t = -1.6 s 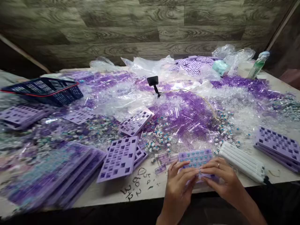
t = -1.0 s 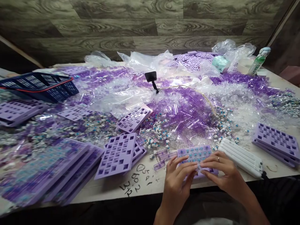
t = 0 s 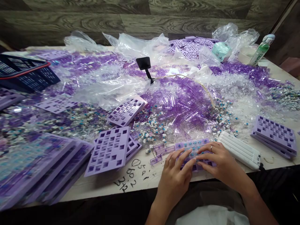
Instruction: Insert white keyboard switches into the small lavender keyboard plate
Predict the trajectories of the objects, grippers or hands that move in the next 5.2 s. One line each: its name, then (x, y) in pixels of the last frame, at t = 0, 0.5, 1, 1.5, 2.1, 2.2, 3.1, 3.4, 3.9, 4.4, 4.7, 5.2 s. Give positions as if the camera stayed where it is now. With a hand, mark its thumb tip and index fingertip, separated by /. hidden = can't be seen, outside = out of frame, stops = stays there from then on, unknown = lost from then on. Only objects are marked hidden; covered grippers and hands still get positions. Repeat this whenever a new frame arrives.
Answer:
white switch with blue stem: hidden hidden hidden hidden hidden (158, 133) (174, 143) (194, 152) (196, 153) (183, 152) (180, 151) (180, 155)
left hand: (187, 166)/(196, 159) (192, 166)/(197, 160) (195, 172)/(199, 163) (195, 174)/(200, 161) (156, 135)/(158, 130) (158, 135)/(159, 130) (174, 141)/(173, 138) (193, 152)/(190, 148) (195, 151)/(191, 150) (183, 152)/(180, 152) (181, 153)/(178, 154) (181, 156)/(177, 157)
right hand: (200, 160)/(196, 159) (198, 161)/(197, 163) (196, 161)/(191, 163) (199, 170)/(190, 165) (210, 170)/(202, 168) (211, 170)/(203, 167) (206, 165)/(200, 160) (197, 159)/(194, 155) (199, 158)/(196, 156) (204, 160)/(202, 159) stops

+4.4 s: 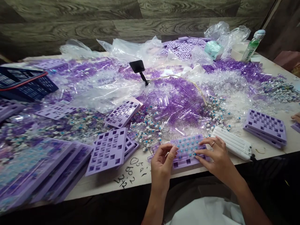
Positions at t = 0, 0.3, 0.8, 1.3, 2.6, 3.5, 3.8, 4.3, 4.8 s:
white switch with blue stem: (176, 148) (174, 147) (174, 151) (173, 151) (193, 154) hidden hidden hidden hidden
left hand: (175, 147)/(173, 149) (175, 149)/(172, 150) (174, 152)/(172, 154) (174, 152)/(171, 154) (187, 156)/(192, 151) (193, 164)/(195, 154) (193, 168)/(195, 153) (192, 167)/(195, 153) (192, 164)/(196, 150)
right hand: (198, 155)/(196, 154) (198, 154)/(195, 153) (197, 154)/(196, 154) (198, 153)/(196, 153) (199, 153)/(196, 152) (199, 152)/(196, 154) (197, 154)/(196, 156) (193, 165)/(188, 156) (196, 167)/(190, 159)

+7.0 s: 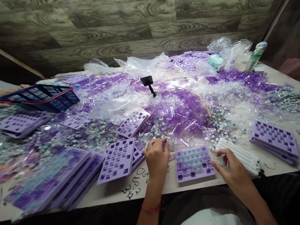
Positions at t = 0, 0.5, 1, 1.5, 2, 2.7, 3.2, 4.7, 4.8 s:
white switch with blue stem: (165, 141) (204, 162) (204, 164) (205, 163) hidden hidden hidden hidden hidden
white switch with blue stem: hidden hidden hidden hidden hidden hidden (167, 140) (205, 163) (205, 163)
left hand: (166, 143)/(167, 140) (205, 166)/(208, 160) (202, 168)/(207, 160) (202, 166)/(206, 158) (194, 170)/(196, 162) (174, 155)/(175, 149) (167, 142)/(167, 138) (206, 164)/(204, 163) (205, 164)/(204, 164)
right hand: (213, 161)/(217, 156) (209, 166)/(206, 162) (211, 164)/(206, 165) (208, 165)/(206, 165) (208, 163)/(206, 164) (208, 164)/(206, 164) (213, 162)/(211, 164) (212, 165)/(206, 161) (211, 166)/(205, 161)

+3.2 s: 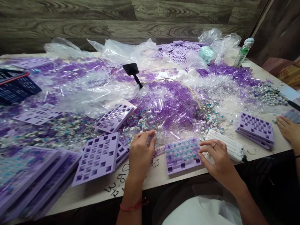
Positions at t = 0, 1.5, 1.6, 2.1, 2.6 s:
white switch with blue stem: (155, 134) (194, 155) (194, 155) (194, 154) hidden
left hand: (154, 137)/(155, 132) (194, 156)/(193, 155) (194, 156)/(192, 156) (194, 157)/(194, 155) (192, 161)/(196, 156)
right hand: (201, 153)/(199, 155) (200, 156)/(194, 153) (200, 157)/(194, 153) (199, 156)/(195, 153) (200, 154)/(195, 157)

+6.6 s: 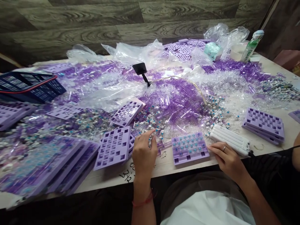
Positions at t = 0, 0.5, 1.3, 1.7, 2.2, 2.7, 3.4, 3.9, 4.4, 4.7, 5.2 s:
white switch with blue stem: hidden (158, 133) (178, 162) (177, 162) (178, 161) (177, 161) (177, 161) (177, 161) (177, 161) (177, 161) (182, 158)
white switch with blue stem: hidden hidden hidden hidden (212, 146) (212, 146) (212, 146) (210, 146) (209, 141) (200, 149) (197, 150)
left hand: (155, 136)/(156, 130) (159, 136)/(158, 134) (178, 164)/(178, 161) (177, 164)/(178, 160) (177, 163)/(178, 161) (177, 164)/(176, 161) (176, 164)/(174, 163) (177, 164)/(177, 161) (176, 163)/(177, 162) (175, 164)/(176, 162) (181, 161)/(182, 155)
right hand: (216, 152)/(206, 148) (214, 150)/(206, 145) (193, 159)/(184, 157) (198, 156)/(190, 153) (227, 147)/(223, 144) (223, 149)/(218, 148) (219, 150)/(213, 146) (217, 148)/(212, 146) (214, 146)/(208, 142) (204, 153)/(198, 148) (198, 154)/(196, 150)

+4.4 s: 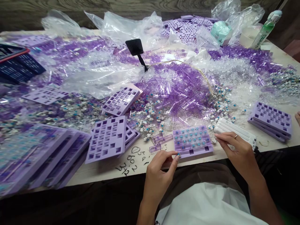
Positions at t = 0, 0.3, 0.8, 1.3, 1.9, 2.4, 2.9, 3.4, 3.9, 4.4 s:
white switch with blue stem: (179, 155) (178, 155) (184, 152) (183, 151) (179, 156) (179, 156) hidden hidden hidden hidden
white switch with blue stem: (215, 136) (204, 143) (201, 145) hidden hidden hidden hidden hidden hidden hidden
left hand: (178, 157)/(178, 156) (177, 158)/(177, 156) (183, 156)/(184, 149) (184, 152)/(182, 154) (176, 148)/(176, 143) (178, 148)/(175, 151) (173, 153)/(172, 151) (174, 155)/(174, 153) (179, 154)/(176, 153) (177, 157)/(180, 157)
right hand: (220, 141)/(213, 137) (209, 148)/(203, 142) (202, 149)/(200, 145) (198, 150)/(195, 146) (190, 155)/(186, 153) (193, 151)/(188, 151) (179, 158)/(178, 157) (179, 157)/(178, 155) (179, 157)/(175, 155) (185, 170)/(176, 158)

